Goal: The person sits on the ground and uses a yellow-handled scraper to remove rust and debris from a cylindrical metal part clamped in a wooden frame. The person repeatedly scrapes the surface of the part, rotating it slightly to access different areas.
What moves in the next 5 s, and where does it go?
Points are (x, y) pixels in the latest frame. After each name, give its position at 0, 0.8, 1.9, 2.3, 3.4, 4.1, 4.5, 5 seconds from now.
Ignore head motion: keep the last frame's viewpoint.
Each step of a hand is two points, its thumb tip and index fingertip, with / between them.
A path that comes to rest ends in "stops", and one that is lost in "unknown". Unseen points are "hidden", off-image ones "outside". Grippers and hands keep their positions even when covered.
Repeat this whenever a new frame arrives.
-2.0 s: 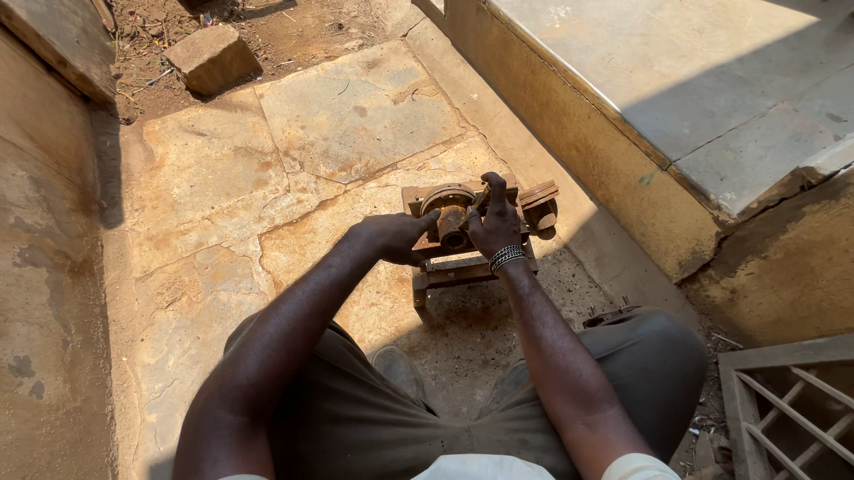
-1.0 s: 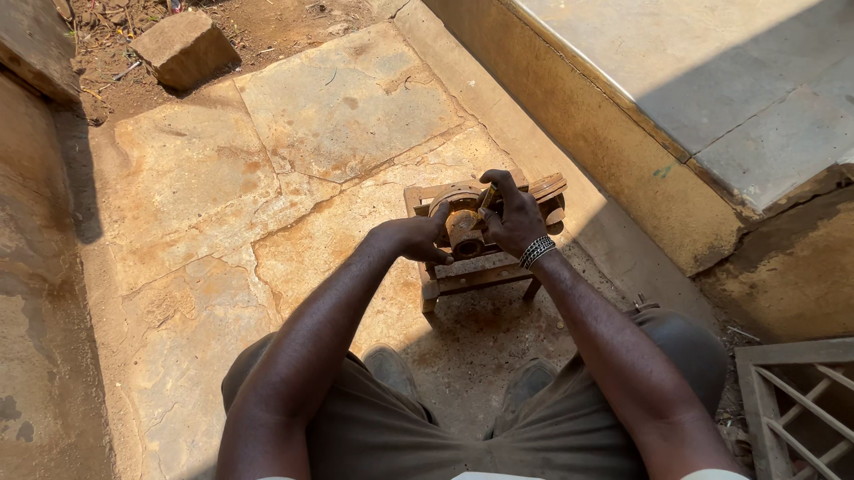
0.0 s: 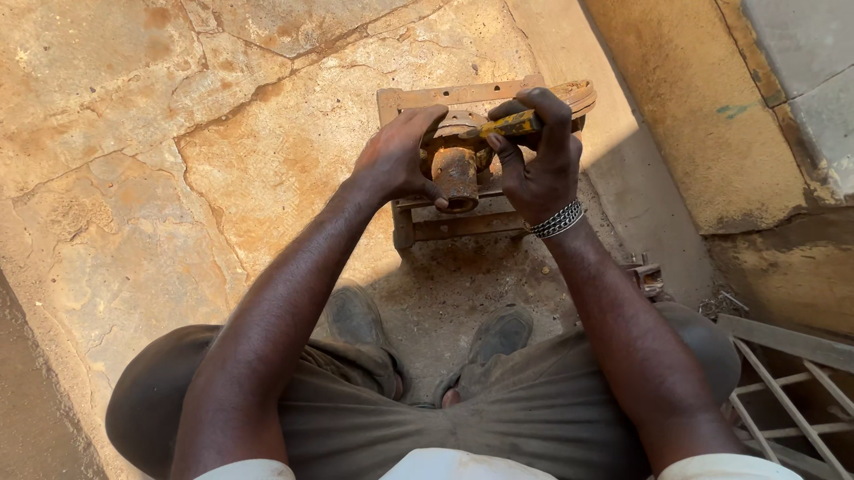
yellow-handled scraper: (504, 127) (531, 120) (515, 132) (531, 132) (503, 136) (495, 148) (488, 147) (478, 144)
left hand: (449, 206)/(446, 109) (445, 211)/(441, 109) (443, 213)/(427, 102) (442, 211)/(427, 106) (435, 213)/(424, 103) stops
right hand: (491, 131)/(515, 94) (515, 126)/(555, 103) (513, 127)/(547, 97) (515, 139)/(553, 121) (493, 135)/(519, 111) (487, 146)/(510, 121) (482, 144)/(505, 116) (481, 137)/(505, 111)

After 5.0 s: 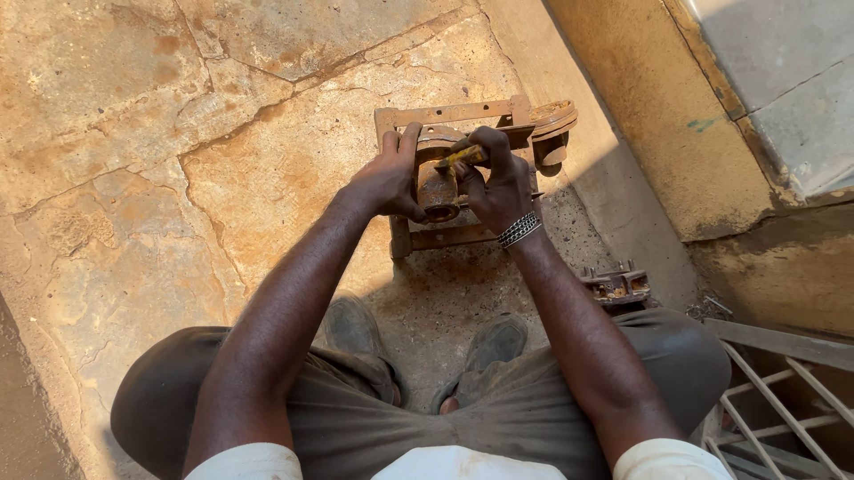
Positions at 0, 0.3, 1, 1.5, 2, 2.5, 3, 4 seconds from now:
yellow-handled scraper: (460, 157) (458, 156) (469, 151) (474, 158) (515, 140) (500, 150) (479, 160) (481, 155)
left hand: (428, 227)/(415, 124) (429, 226)/(415, 125) (428, 226)/(420, 126) (429, 225)/(419, 125) (440, 224)/(404, 136) (434, 219)/(401, 139) (439, 220)/(408, 136) (441, 220)/(411, 138)
right hand: (464, 152)/(483, 127) (460, 154)/(476, 133) (464, 157)/(484, 142) (478, 152)/(497, 134) (507, 145)/(531, 131) (499, 152)/(520, 137) (479, 158)/(496, 142) (480, 160)/(499, 147)

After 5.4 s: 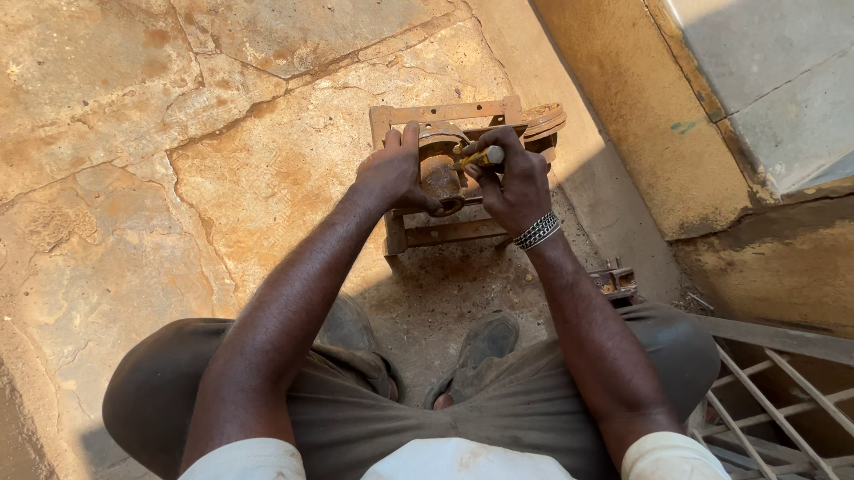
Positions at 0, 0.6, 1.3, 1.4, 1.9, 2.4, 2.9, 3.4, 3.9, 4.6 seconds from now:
yellow-handled scraper: (476, 160) (473, 163) (480, 181) (481, 181) (476, 133) (485, 155) (492, 155) (496, 139) (492, 156) (493, 156)
right hand: (470, 162)/(482, 146) (468, 165)/(481, 148) (479, 142)/(469, 149) (474, 142)/(466, 146) (462, 131)/(460, 132) (471, 140)/(488, 131) (480, 145)/(499, 137) (481, 142)/(496, 136) (480, 147)/(492, 142) (469, 152)/(480, 145)

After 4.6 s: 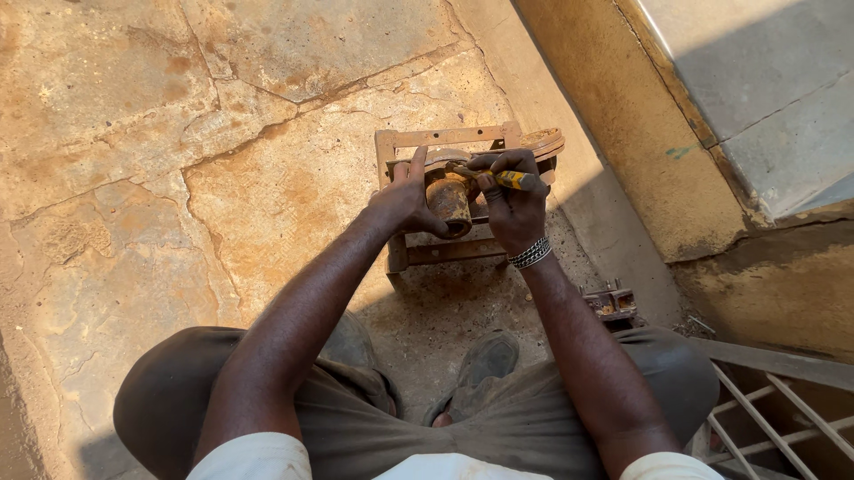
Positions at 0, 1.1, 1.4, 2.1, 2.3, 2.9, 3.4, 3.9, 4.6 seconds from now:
yellow-handled scraper: (495, 177) (488, 166) (494, 162) (508, 150) (505, 154) (507, 154) (505, 167) (493, 160) (501, 165)
right hand: (472, 173)/(483, 167) (476, 163)/(486, 155) (487, 160)/(529, 124) (491, 152)/(523, 126) (494, 151)/(529, 123) (492, 155)/(528, 125) (503, 159)/(540, 132) (485, 158)/(522, 130) (499, 157)/(533, 126)

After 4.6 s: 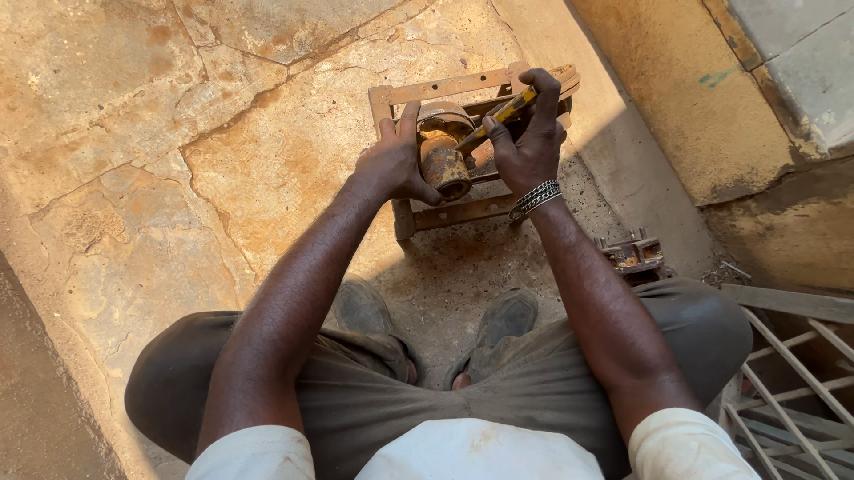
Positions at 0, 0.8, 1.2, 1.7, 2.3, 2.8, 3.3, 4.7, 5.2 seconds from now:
yellow-handled scraper: (496, 120) (492, 121) (490, 126) (482, 132) (485, 131) (482, 145) (475, 148) (499, 140) (498, 141)
left hand: (440, 204)/(409, 97) (438, 203)/(408, 96) (440, 205)/(415, 96) (439, 205)/(414, 98) (435, 204)/(416, 94) (435, 203)/(423, 98) (431, 199)/(428, 97) (453, 198)/(456, 90) (456, 201)/(458, 92)
right hand: (494, 111)/(530, 73) (494, 106)/(533, 73) (483, 122)/(510, 83) (484, 120)/(515, 87) (483, 125)/(516, 88) (469, 150)/(497, 118) (461, 152)/(483, 125) (481, 134)/(524, 97) (486, 133)/(521, 93)

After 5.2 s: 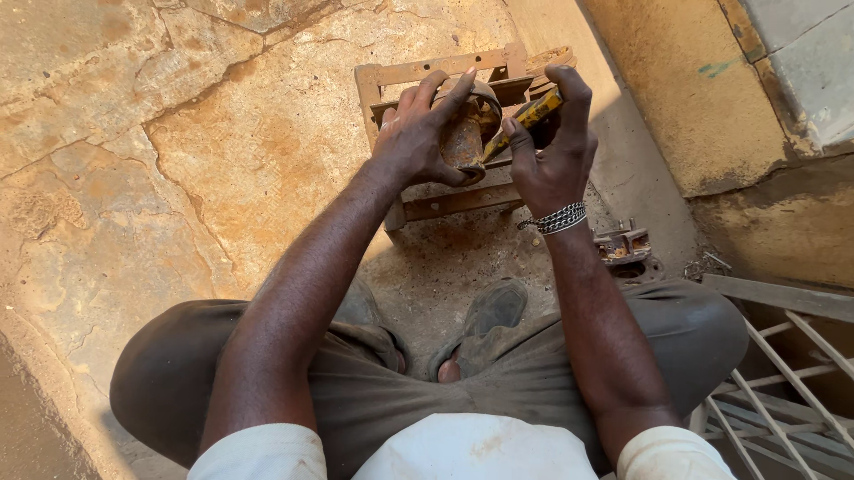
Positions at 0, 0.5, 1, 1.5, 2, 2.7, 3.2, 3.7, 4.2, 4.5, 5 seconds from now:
yellow-handled scraper: (522, 123) (513, 127) (508, 134) (510, 125) (526, 131) (498, 140) (510, 130) (508, 126) (531, 121) (523, 125) (519, 125)
left hand: (463, 185)/(472, 68) (455, 189)/(469, 79) (461, 190)/(474, 79) (452, 183)/(464, 77) (451, 185)/(461, 81) (458, 184)/(464, 77) (457, 182)/(449, 81) (454, 182)/(448, 81) (454, 184)/(444, 84) stops
right hand: (507, 114)/(553, 71) (508, 119)/(554, 77) (494, 130)/(540, 83) (507, 121)/(549, 80) (499, 131)/(542, 100) (484, 137)/(514, 107) (510, 123)/(549, 92) (498, 117)/(537, 88) (509, 127)/(550, 99) (504, 126)/(543, 94) (498, 126)/(540, 93)

